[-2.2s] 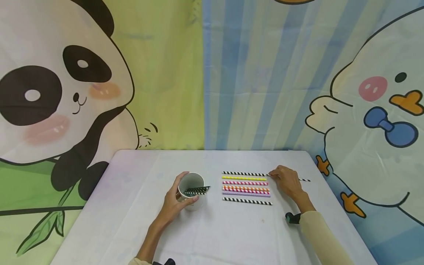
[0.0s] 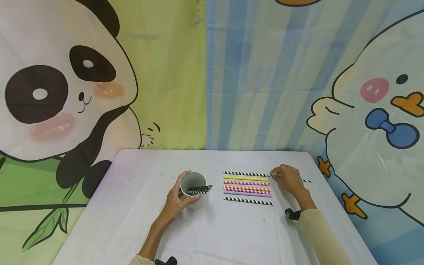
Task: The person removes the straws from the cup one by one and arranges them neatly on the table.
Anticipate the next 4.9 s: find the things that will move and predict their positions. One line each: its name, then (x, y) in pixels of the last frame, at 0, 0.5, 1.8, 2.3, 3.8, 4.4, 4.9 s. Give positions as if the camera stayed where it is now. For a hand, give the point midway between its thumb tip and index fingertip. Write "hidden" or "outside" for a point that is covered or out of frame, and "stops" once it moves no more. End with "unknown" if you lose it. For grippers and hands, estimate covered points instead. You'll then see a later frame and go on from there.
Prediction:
black and white striped straw: hidden hidden (199, 189) (204, 190) (264, 172) (279, 171) (284, 173)
right hand: (272, 175) (262, 161) (205, 189) (215, 186) (275, 159) (286, 158) (287, 159)

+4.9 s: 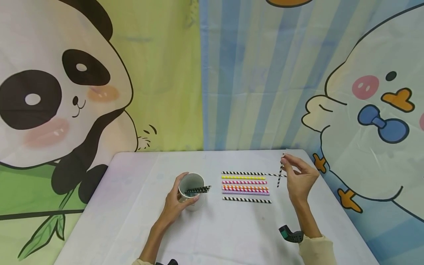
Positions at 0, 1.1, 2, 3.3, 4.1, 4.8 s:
black and white striped straw: (281, 171) (283, 175) (290, 179) stops
right hand: (284, 157) (274, 168) (272, 178) stops

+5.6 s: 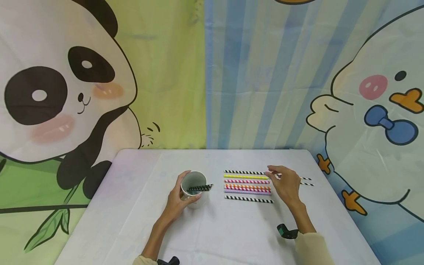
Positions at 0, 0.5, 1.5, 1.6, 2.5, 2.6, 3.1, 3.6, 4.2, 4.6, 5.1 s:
black straw with small dots: hidden hidden hidden hidden (204, 189) (205, 189) (213, 188) (222, 185) (235, 181) (243, 178) (258, 176)
right hand: (267, 170) (247, 175) (206, 192) (205, 192) (214, 188) (215, 188) (226, 185) (240, 178) (253, 170) (261, 168) (273, 165)

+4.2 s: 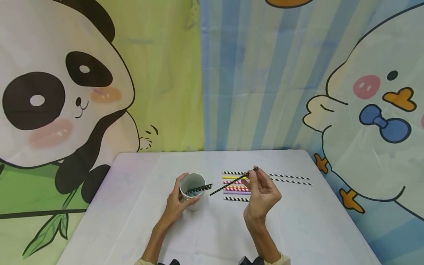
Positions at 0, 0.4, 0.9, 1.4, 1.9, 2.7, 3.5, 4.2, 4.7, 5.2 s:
black straw with small dots: (233, 182) (241, 179) (255, 176) (271, 174) (280, 175) (289, 179) (292, 181) stops
right hand: (251, 170) (258, 168) (271, 165) (282, 161) (285, 162) (274, 174) (272, 183) stops

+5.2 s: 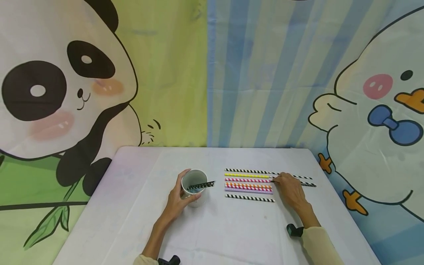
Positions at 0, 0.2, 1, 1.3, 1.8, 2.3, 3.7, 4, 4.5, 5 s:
black straw with white patches: hidden hidden hidden hidden hidden hidden (209, 185) (213, 186) (224, 183) (241, 182)
right hand: (275, 182) (275, 181) (247, 178) (232, 183) (219, 189) (208, 191) (221, 184) (228, 182) (242, 176) (257, 170)

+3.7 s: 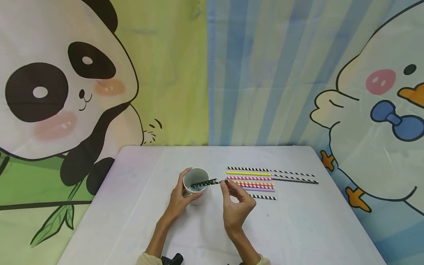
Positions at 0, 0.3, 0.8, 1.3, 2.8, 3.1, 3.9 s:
black straw with white patches: (211, 183) (214, 184) (225, 181) (242, 179) (290, 174) (292, 176) (299, 182)
right hand: (222, 182) (229, 179) (243, 173) (258, 167) (283, 163) (281, 166) (281, 181)

